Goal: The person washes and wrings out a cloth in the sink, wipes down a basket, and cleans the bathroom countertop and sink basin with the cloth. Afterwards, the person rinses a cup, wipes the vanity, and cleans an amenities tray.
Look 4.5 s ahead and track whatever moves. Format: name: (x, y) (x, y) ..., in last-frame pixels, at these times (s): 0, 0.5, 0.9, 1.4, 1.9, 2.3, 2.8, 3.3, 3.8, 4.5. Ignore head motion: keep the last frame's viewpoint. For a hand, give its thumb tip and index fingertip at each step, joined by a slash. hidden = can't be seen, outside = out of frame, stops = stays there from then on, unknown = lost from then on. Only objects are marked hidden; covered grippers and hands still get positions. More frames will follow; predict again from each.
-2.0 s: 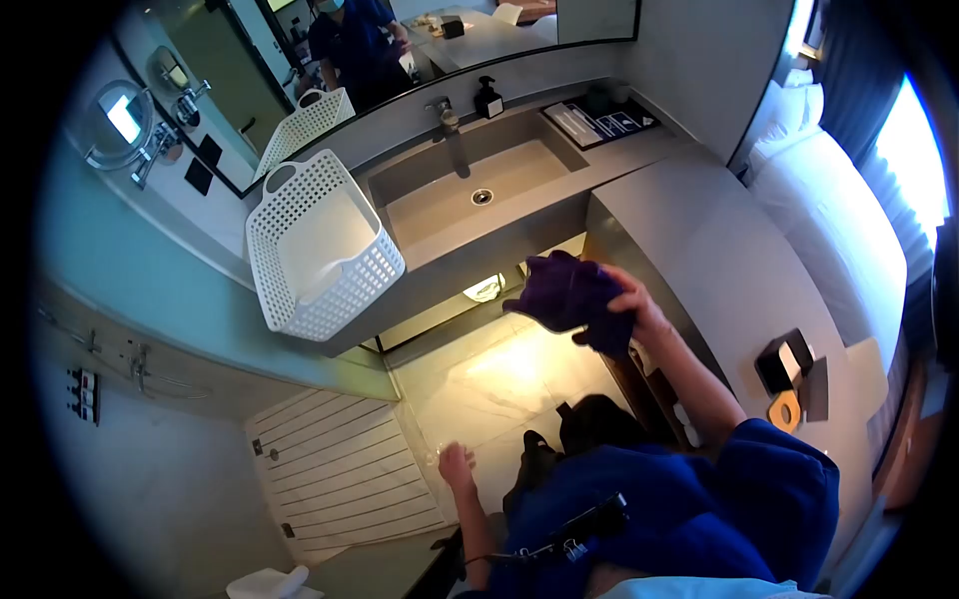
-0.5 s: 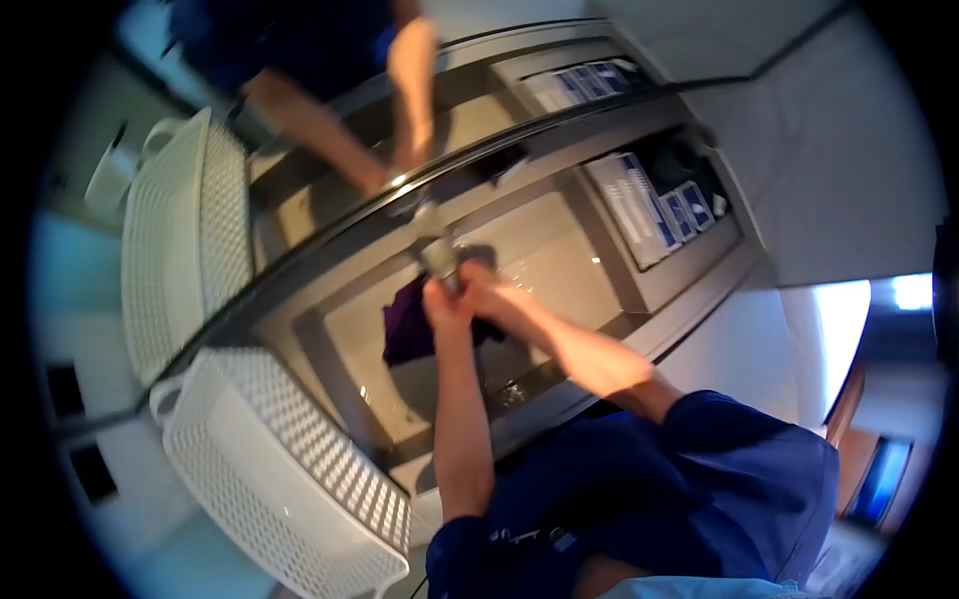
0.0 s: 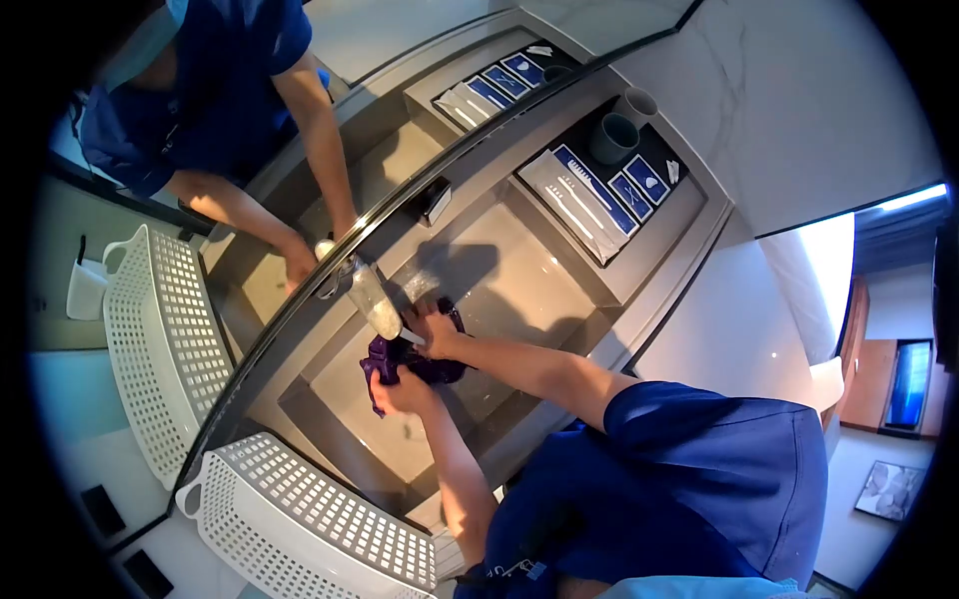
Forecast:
purple cloth: (412, 353) (414, 345) (393, 362) (381, 364) (385, 364) (387, 359) (402, 359) (385, 372) stops
left hand: (399, 367)/(378, 373) (349, 390)/(335, 395) (322, 403)/(314, 400) (323, 415)/(317, 421) (367, 360)/(392, 340) (380, 359)/(401, 332) (389, 349)/(409, 338) (395, 334)/(412, 323) (412, 315)/(422, 325) (398, 337)/(414, 331)
right hand: (410, 344)/(408, 316) (456, 293)/(459, 280) (425, 346)/(427, 334) (421, 334)/(417, 321) (437, 336)/(438, 321) (346, 268)/(341, 268) (419, 322)/(426, 334) (406, 344)/(417, 342) (412, 302)/(412, 315) (393, 342)/(404, 339)

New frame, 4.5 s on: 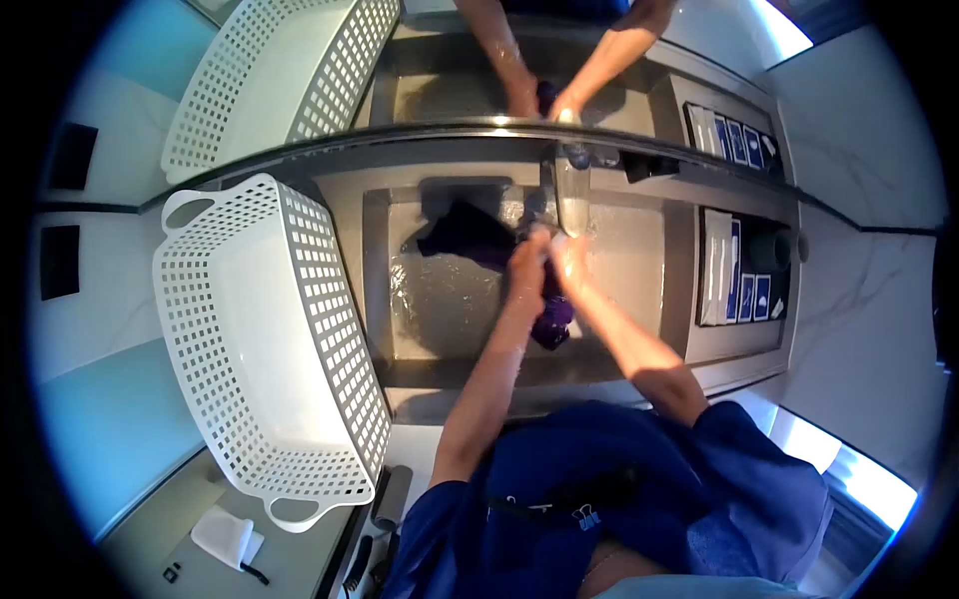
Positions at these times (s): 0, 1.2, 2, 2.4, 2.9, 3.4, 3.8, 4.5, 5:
purple cloth: (494, 247) (524, 246) (513, 268) (516, 271) (517, 250) (539, 296) (550, 244) (580, 258) (577, 211)
left hand: (526, 236)/(540, 243) (533, 236)/(542, 235) (491, 236)/(507, 237) (501, 236)/(513, 235) (518, 246)/(529, 243) (519, 231)/(534, 238) (528, 185)/(511, 166) (564, 162)/(569, 149) (543, 201)/(559, 184)
right hand: (534, 237)/(541, 242) (545, 234)/(544, 236) (538, 266)/(538, 269) (547, 279)/(541, 286) (526, 262)/(537, 265) (516, 234)/(523, 243) (618, 185)/(602, 176) (581, 186)/(561, 179) (563, 230)/(564, 215)

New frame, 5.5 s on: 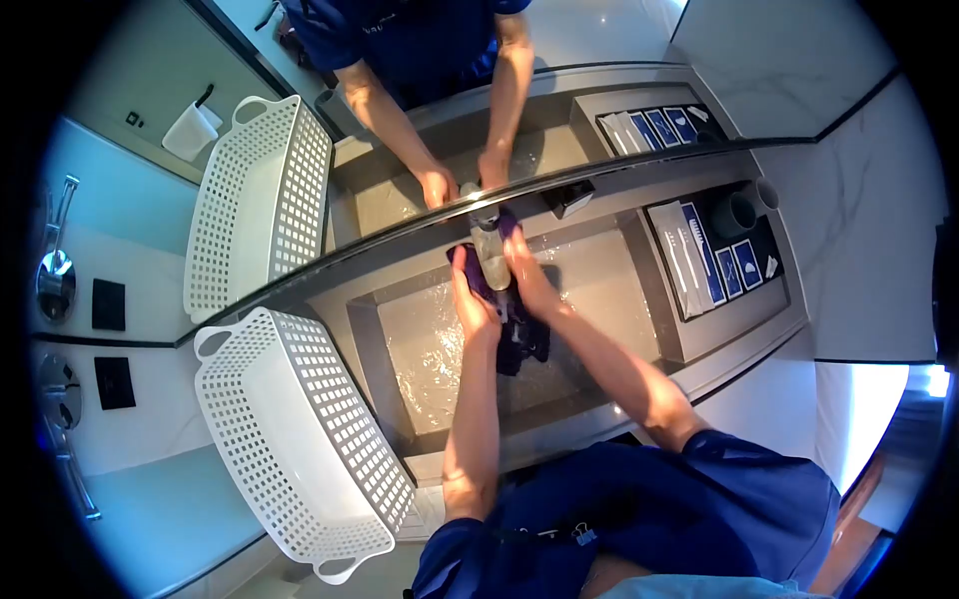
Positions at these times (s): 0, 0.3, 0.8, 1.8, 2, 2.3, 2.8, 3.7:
purple cloth: (512, 311) (513, 311) (507, 304) (496, 307) (498, 306) (482, 316) (507, 312) (500, 306)
left hand: (453, 260)/(466, 238) (455, 269)/(474, 257) (488, 288)/(498, 280) (476, 301)/(486, 299) (491, 300)/(508, 296) (448, 299)/(467, 288) (457, 286)/(468, 277) (472, 299)/(457, 283)
right hand: (505, 236)/(494, 221) (503, 235)/(501, 226) (489, 284)/(494, 281) (499, 280)/(499, 283) (490, 287)/(496, 294) (491, 342)/(487, 308) (533, 306)/(530, 289) (506, 277)/(502, 275)

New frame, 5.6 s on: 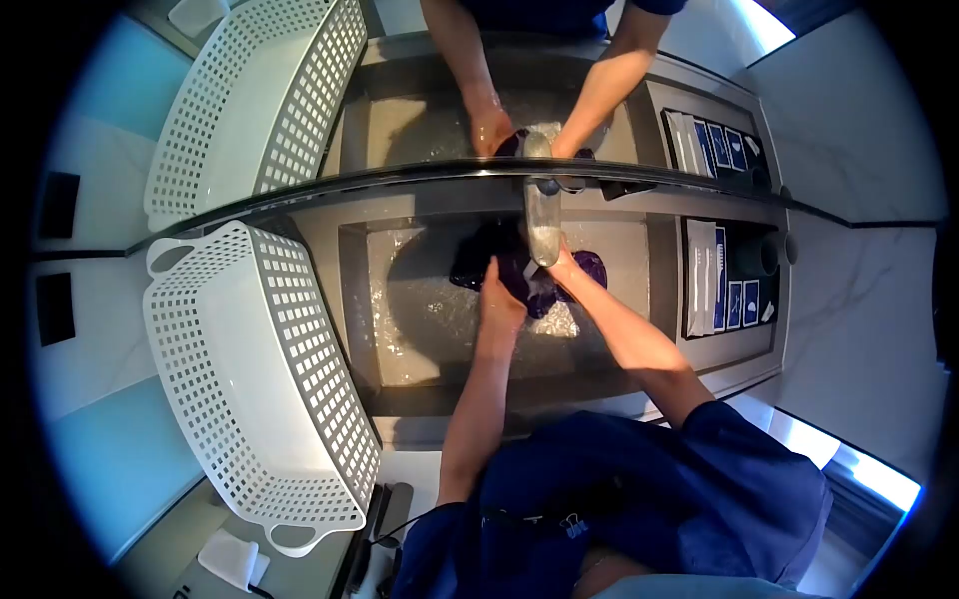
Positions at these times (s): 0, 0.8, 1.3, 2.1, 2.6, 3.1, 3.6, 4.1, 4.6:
right hand: (516, 241)/(521, 243) (507, 253)/(504, 248) (485, 273)/(485, 274) (504, 248)/(516, 246) (495, 263)/(494, 261) (524, 231)/(515, 237) (498, 274)/(505, 261) (502, 265)/(506, 250) (544, 242)/(540, 229)

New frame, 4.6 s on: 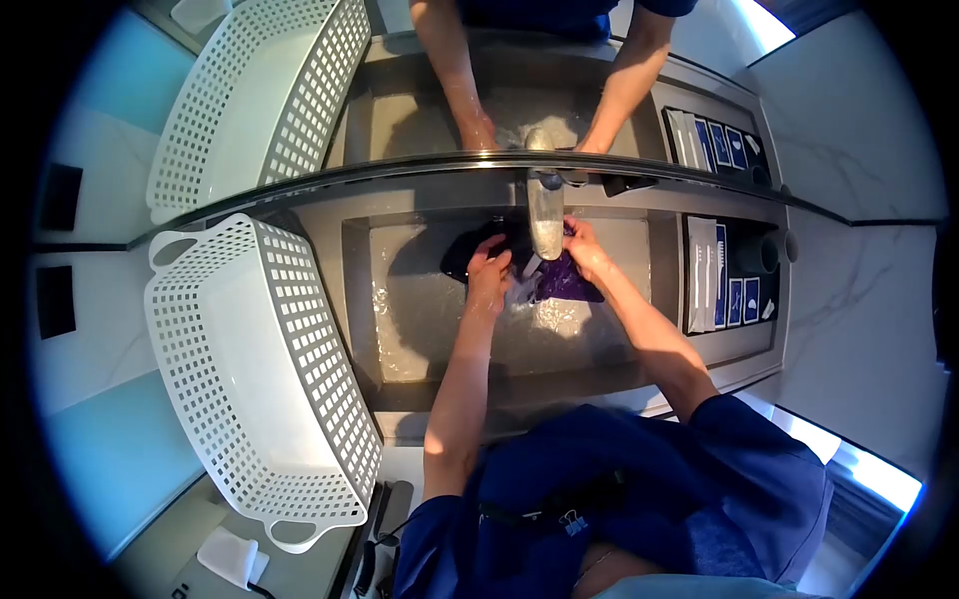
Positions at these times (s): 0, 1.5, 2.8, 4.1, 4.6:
purple cloth: (523, 267) (559, 252) (485, 246) (480, 247) (487, 258)
left hand: (506, 253)/(503, 238) (560, 276)/(550, 260) (450, 251)/(447, 241) (449, 245)/(439, 233) (506, 245)/(505, 239)
right hand: (546, 237)/(543, 224) (605, 288)/(589, 271) (556, 237)/(555, 226) (545, 250)/(539, 240) (515, 238)/(510, 246)

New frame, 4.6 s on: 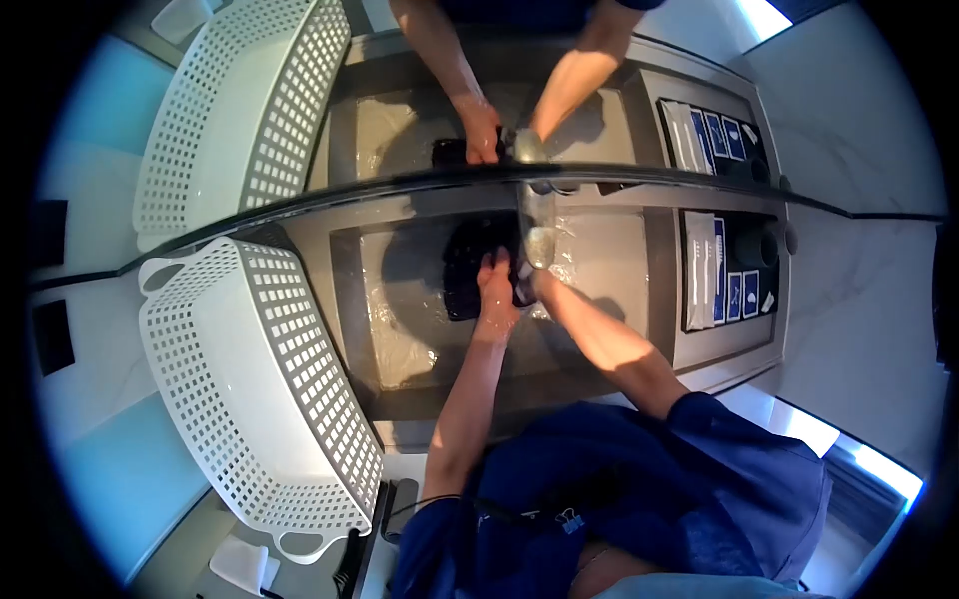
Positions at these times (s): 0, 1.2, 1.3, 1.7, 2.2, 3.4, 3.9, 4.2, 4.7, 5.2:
purple cloth: (479, 262) (477, 265) (491, 265) (470, 267) (488, 277) (571, 300) (522, 353) (466, 337) (486, 347) (517, 343)
left hand: (499, 249)/(498, 242) (492, 259)/(494, 249) (506, 268)/(505, 259) (434, 240)/(417, 237) (463, 257)/(444, 258) (520, 328)/(512, 294) (554, 422)/(574, 370) (412, 328)/(423, 307) (467, 320)/(459, 313) (534, 359)/(513, 326)
right hand: (507, 240)/(503, 248) (504, 254)/(508, 252) (512, 236)/(509, 240) (516, 269)/(513, 261) (535, 251)/(535, 235) (646, 306)/(632, 258) (502, 329)/(473, 322) (483, 322)/(480, 318) (584, 240)/(595, 211) (538, 299)/(505, 302)

